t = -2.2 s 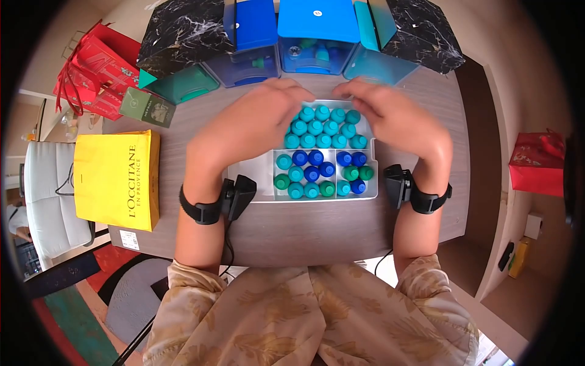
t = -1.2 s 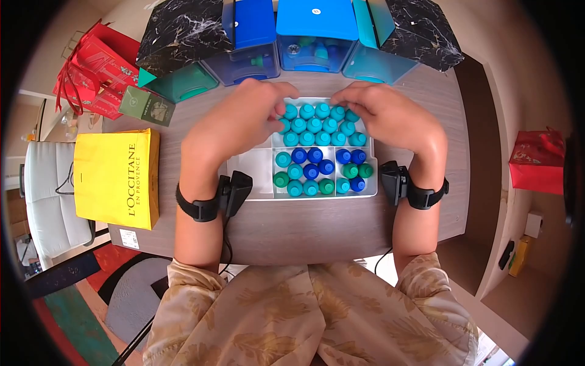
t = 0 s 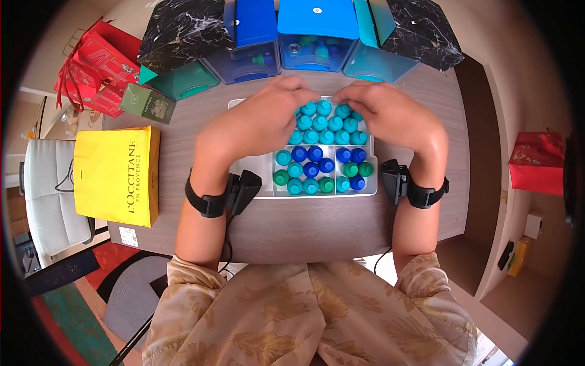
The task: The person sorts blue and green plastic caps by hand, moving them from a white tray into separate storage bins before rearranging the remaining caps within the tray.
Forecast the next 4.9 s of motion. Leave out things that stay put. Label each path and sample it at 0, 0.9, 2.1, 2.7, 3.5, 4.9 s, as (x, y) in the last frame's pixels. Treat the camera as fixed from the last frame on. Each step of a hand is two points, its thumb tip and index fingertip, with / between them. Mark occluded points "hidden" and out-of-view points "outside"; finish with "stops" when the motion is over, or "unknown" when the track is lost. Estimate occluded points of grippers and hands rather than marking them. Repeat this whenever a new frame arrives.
left hand: (291, 114)/(316, 100) (309, 113)/(321, 102) (278, 109)/(284, 92) (283, 120)/(297, 98) (301, 122)/(311, 99) (288, 134)/(303, 99)
right hand: (355, 105)/(340, 101) (353, 109)/(338, 103) (363, 103)/(355, 95) (361, 110)/(351, 102) (363, 108)/(350, 100) (354, 111)/(342, 104)

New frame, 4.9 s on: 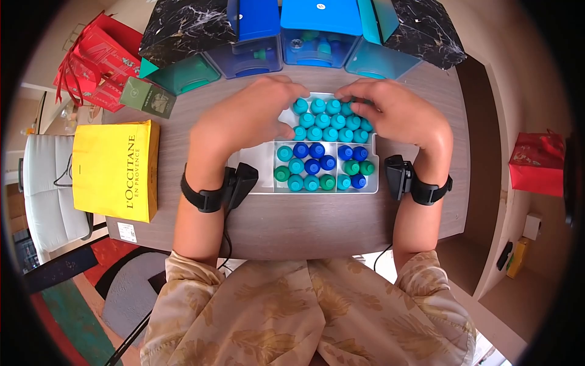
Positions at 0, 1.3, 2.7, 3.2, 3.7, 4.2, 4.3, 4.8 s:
left hand: (289, 129)/(306, 94) (284, 124)/(310, 93) (296, 118)/(322, 99) (283, 124)/(305, 93) (283, 123)/(304, 92) (256, 80)/(281, 62) (249, 82)/(273, 59) (277, 171)/(278, 153)
right hand: (357, 107)/(345, 100) (364, 100)/(351, 98) (357, 108)/(337, 100) (366, 97)/(352, 95) (366, 97)/(353, 94) (392, 94)/(379, 83) (405, 96)/(389, 84) (480, 134)/(459, 102)

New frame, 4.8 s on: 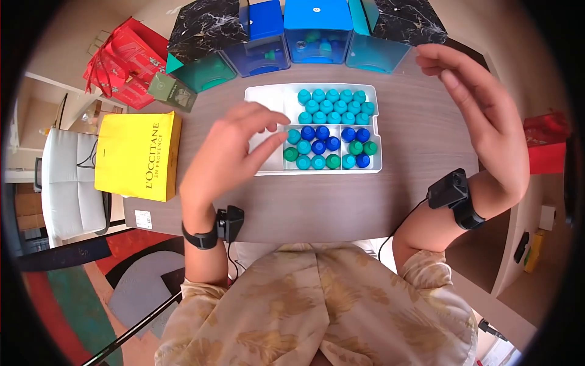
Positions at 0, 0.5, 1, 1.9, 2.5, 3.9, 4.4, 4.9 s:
teal plastic cap: (292, 136) (292, 136) (293, 104) stops
teal plastic cap: (348, 161) (348, 161) (348, 161) (348, 161) (348, 161) (297, 110) (291, 115) (292, 118)
left hand: (281, 138)/(283, 123) (293, 140)/(294, 129) (292, 103)/(292, 95) (290, 163)/(291, 146) (301, 143)/(302, 132) (302, 117)/(296, 104) (292, 114)/(289, 104) (294, 118)/(291, 110)
right hand: (449, 77)/(425, 56) (463, 73)/(441, 53) (456, 69)/(435, 51) (453, 71)/(433, 51) (458, 71)/(438, 51) stops

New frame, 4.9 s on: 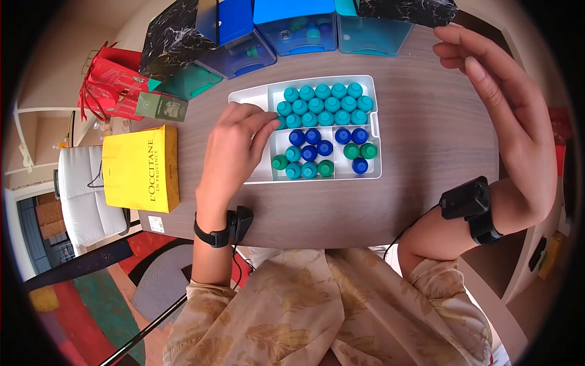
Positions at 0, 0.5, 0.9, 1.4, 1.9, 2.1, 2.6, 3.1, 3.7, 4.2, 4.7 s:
teal plastic cap: (309, 170) (309, 170) (309, 170) (310, 170) (294, 159) (263, 103) (277, 96) stops
left hand: (276, 127)/(272, 117) (282, 164)/(280, 151) (297, 178)/(300, 164) (304, 182)/(306, 166) (278, 166)/(277, 154) (252, 112)/(248, 101) (273, 99)/(270, 91) (217, 95)/(225, 91) (211, 87)/(221, 78) (225, 91)/(239, 89) (227, 91)/(242, 90)
right hand: (473, 64)/(442, 35) (472, 64)/(440, 35) (474, 64)/(443, 37) (479, 65)/(446, 38) (477, 66)/(445, 37) (479, 67)/(445, 36) (483, 68)/(450, 36) (425, 48)/(405, 34) (371, 69)/(365, 65) (371, 101)/(356, 74) (372, 106)/(356, 80)

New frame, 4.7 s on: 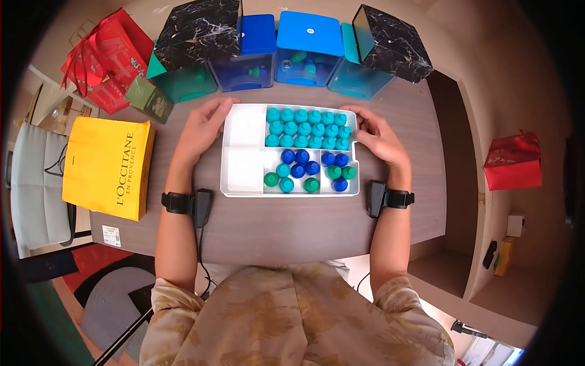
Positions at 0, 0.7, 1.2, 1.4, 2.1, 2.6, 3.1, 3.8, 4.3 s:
left hand: (230, 100)/(240, 104) (233, 100)/(241, 105) (233, 102)/(240, 106) (232, 102)/(240, 105) (233, 103)/(239, 107) (266, 130)/(268, 124) (267, 132)/(272, 115) (283, 120)/(293, 107) (303, 121)/(316, 114)
right hand: (353, 136)/(342, 113) (355, 133)/(342, 112) (353, 122)/(342, 109) (354, 113)/(342, 113) (354, 110)/(341, 105) (361, 107)/(347, 104) (360, 107)/(345, 107) (352, 110)/(341, 107) (337, 118)/(328, 113)

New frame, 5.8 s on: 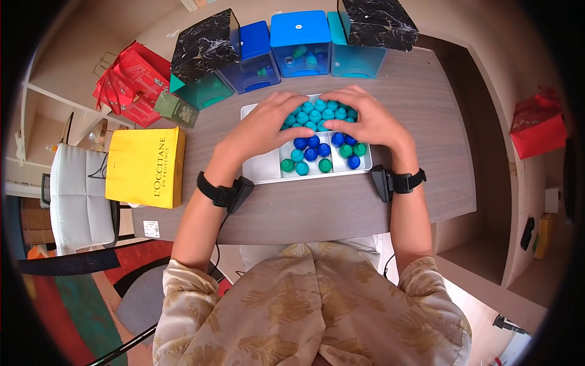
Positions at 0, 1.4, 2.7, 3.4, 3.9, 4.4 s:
dark blue plastic cap: (350, 139) (350, 139) (356, 83) (353, 94) (342, 116) (342, 116)
left hand: (310, 134)/(307, 100) (245, 110)/(247, 103) (241, 106)/(247, 104) unknown
right hand: (329, 124)/(325, 99) (352, 91)/(346, 91) (379, 86)/(379, 79) (389, 80)/(391, 97) (414, 68)/(411, 101) (417, 69)/(415, 102)

